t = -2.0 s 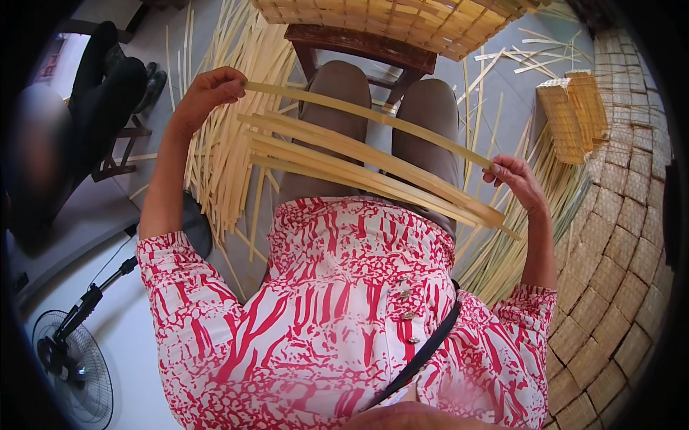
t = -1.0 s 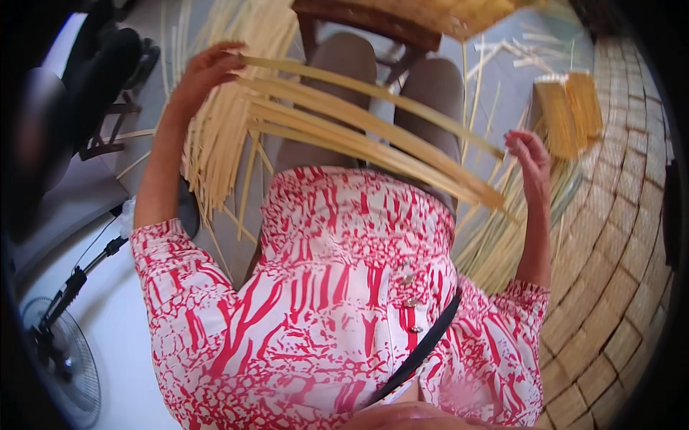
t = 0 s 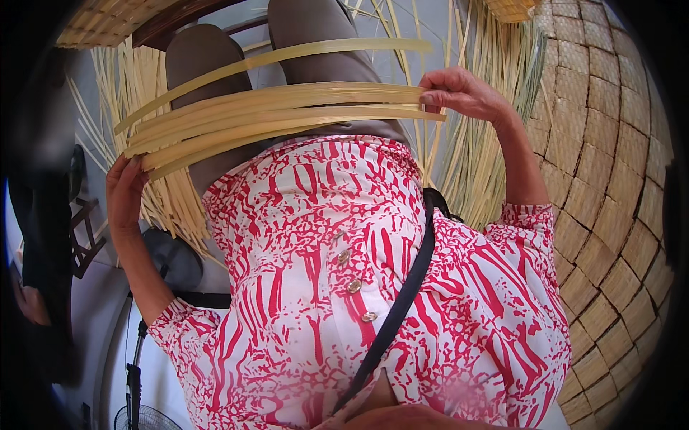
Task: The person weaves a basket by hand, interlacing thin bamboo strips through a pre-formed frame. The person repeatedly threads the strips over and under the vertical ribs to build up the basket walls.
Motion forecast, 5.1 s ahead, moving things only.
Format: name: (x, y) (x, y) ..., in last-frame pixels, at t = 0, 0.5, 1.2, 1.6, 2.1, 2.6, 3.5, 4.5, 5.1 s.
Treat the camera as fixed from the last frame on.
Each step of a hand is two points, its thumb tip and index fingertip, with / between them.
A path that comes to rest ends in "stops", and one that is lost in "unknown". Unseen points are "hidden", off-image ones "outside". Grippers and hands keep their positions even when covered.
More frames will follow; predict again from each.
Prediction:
yellow bamboo strip: hidden hidden hidden hidden (239, 63) (212, 79) (174, 3) (123, 32) outside
bunch of bamboo strips: (280, 112) (275, 109) (245, 111) (263, 98) (260, 91) stops
left hand: (134, 161)/(139, 146) (128, 171)/(131, 153) (121, 171)/(125, 150) (156, 150)/(161, 139) (128, 168)/(110, 121) (96, 146)/(107, 134) unknown
right hand: (422, 100)/(424, 104) (417, 82)/(417, 69) (399, 90)/(402, 85) (418, 58)/(419, 64) (421, 45)/(416, 51) (423, 38)/(419, 43) (409, 2)/(402, 6) outside outside

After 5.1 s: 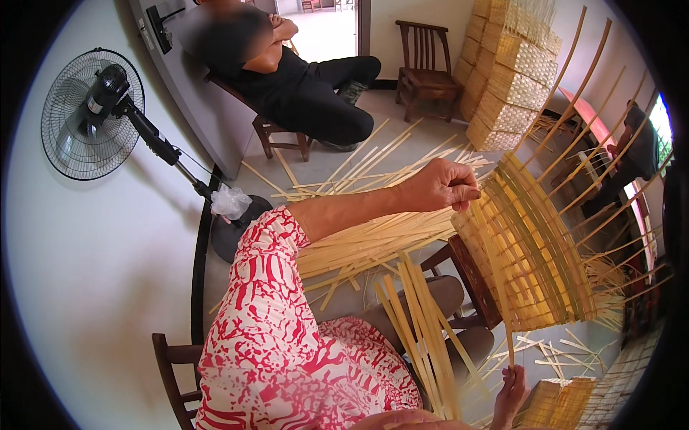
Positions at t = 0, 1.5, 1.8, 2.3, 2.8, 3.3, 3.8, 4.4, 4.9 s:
yellow bamboo strip: (497, 277) (616, 369) (641, 337) (648, 319) (649, 316) hidden hidden (648, 319) (648, 320)
left hand: (478, 195)/(472, 199) (517, 141)/(511, 104) (546, 107)/(531, 83) (580, 175)/(581, 128) (570, 160)/(570, 130) (595, 203)/(601, 165) (624, 240)/(630, 184) (614, 271)/(615, 263) (613, 269)/(609, 258)
right hand: (516, 370)/(511, 369) (560, 369)/(559, 363) (597, 325)/(598, 315) (589, 306)/(589, 299) (587, 304)/(587, 298) (586, 305)/(585, 302) (584, 303)/(583, 300) (588, 300)/(585, 299) (578, 309)/(583, 300)

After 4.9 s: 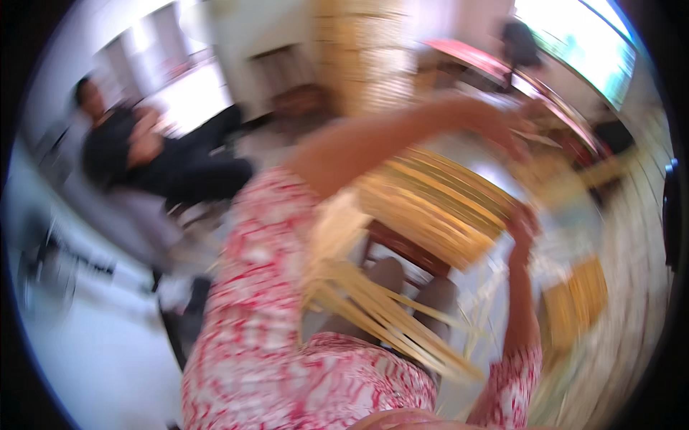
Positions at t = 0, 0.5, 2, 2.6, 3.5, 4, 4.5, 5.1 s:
yellow bamboo strip: (598, 175) (580, 168) (445, 98) (443, 134) (445, 136) (441, 139) (448, 144) (460, 162)
left hand: (518, 163)/(509, 157) (510, 183)/(511, 179) (491, 185)/(517, 194) (482, 91)/(473, 51) (353, 104)/(353, 103) (347, 106)/(348, 102) (415, 126)/(421, 122) (410, 154)/(425, 135)
right hand: (516, 215)/(517, 204) (526, 202)/(526, 195) (531, 193)/(531, 192) (531, 185)/(527, 185) (534, 188)/(530, 184) (532, 187)/(525, 182) (527, 190)/(524, 183) (541, 203)/(544, 195)

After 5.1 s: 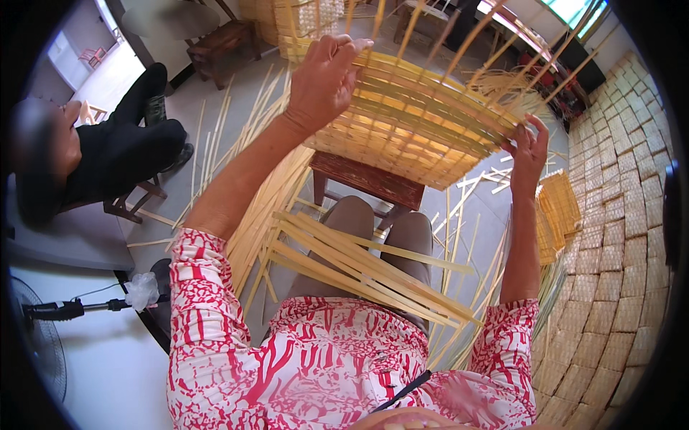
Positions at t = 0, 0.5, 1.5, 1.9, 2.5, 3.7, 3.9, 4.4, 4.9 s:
greenish bamboo strip: (379, 247) (379, 247) (379, 247) (379, 247) (379, 247) (379, 247) (383, 246) (378, 219) (372, 197)
yellow bamboo strip: (420, 74) (412, 70) (397, 64) (398, 64) (398, 66) hidden hidden hidden hidden
left hand: (353, 69)/(372, 43) (352, 72)/(362, 52) (429, 91)/(425, 84) (428, 95)/(425, 83) (419, 104)/(429, 68) (284, 216)/(288, 210) (289, 215)/(292, 212) (274, 185)/(276, 185) (353, 234)/(366, 227)
right hand: (522, 125)/(524, 116) (523, 133)/(526, 121) (525, 136)/(524, 123) (525, 135)/(524, 124) (522, 131)/(521, 123) (472, 280)/(462, 280) (474, 265)/(466, 265) (473, 246)/(467, 246) (471, 240)/(464, 239)

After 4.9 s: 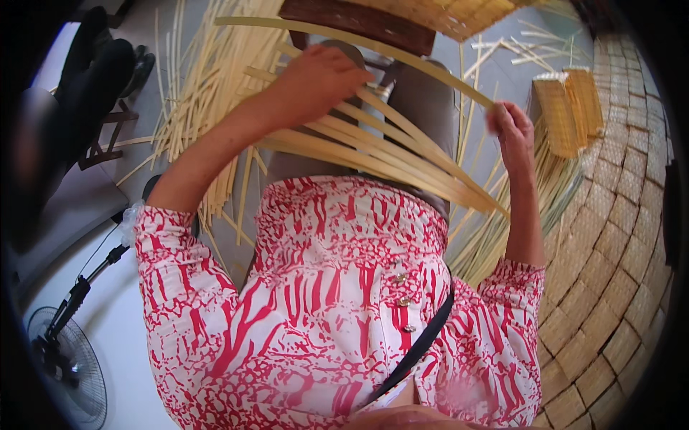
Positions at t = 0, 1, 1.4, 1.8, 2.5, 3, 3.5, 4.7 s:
greenish bamboo strip: (366, 42) (403, 44) (595, 42) hidden hidden hidden hidden hidden
left hand: (343, 87)/(361, 77) (241, 19)/(235, 19) unknown
right hand: (502, 106)/(492, 103) (526, 110)/(517, 112) (575, 117)/(568, 106) (590, 31)/(579, 15) outside stops

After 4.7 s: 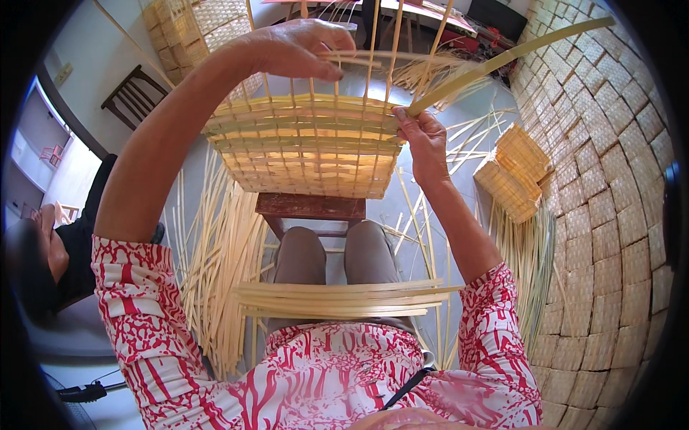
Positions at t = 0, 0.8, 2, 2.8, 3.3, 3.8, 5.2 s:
greenish bamboo strip: (506, 57) (505, 61) (290, 80) (297, 82) (295, 88) (304, 81) (334, 74)
yellow bamboo strip: (307, 101) (307, 101) (307, 101) (307, 101) (307, 101) (307, 101) (318, 87)
left hand: (347, 79)/(350, 54) (357, 99)/(389, 80) (361, 85)/(377, 59) (257, 112)/(256, 80) (256, 112)/(262, 81) (219, 139)/(201, 130) (342, 179)/(349, 145)
right hand: (399, 110)/(394, 109) (396, 106)/(390, 107) (410, 102)/(415, 99) (427, 92)/(422, 91) (426, 99)/(423, 96) (428, 128)/(429, 123) (378, 110)/(358, 103)

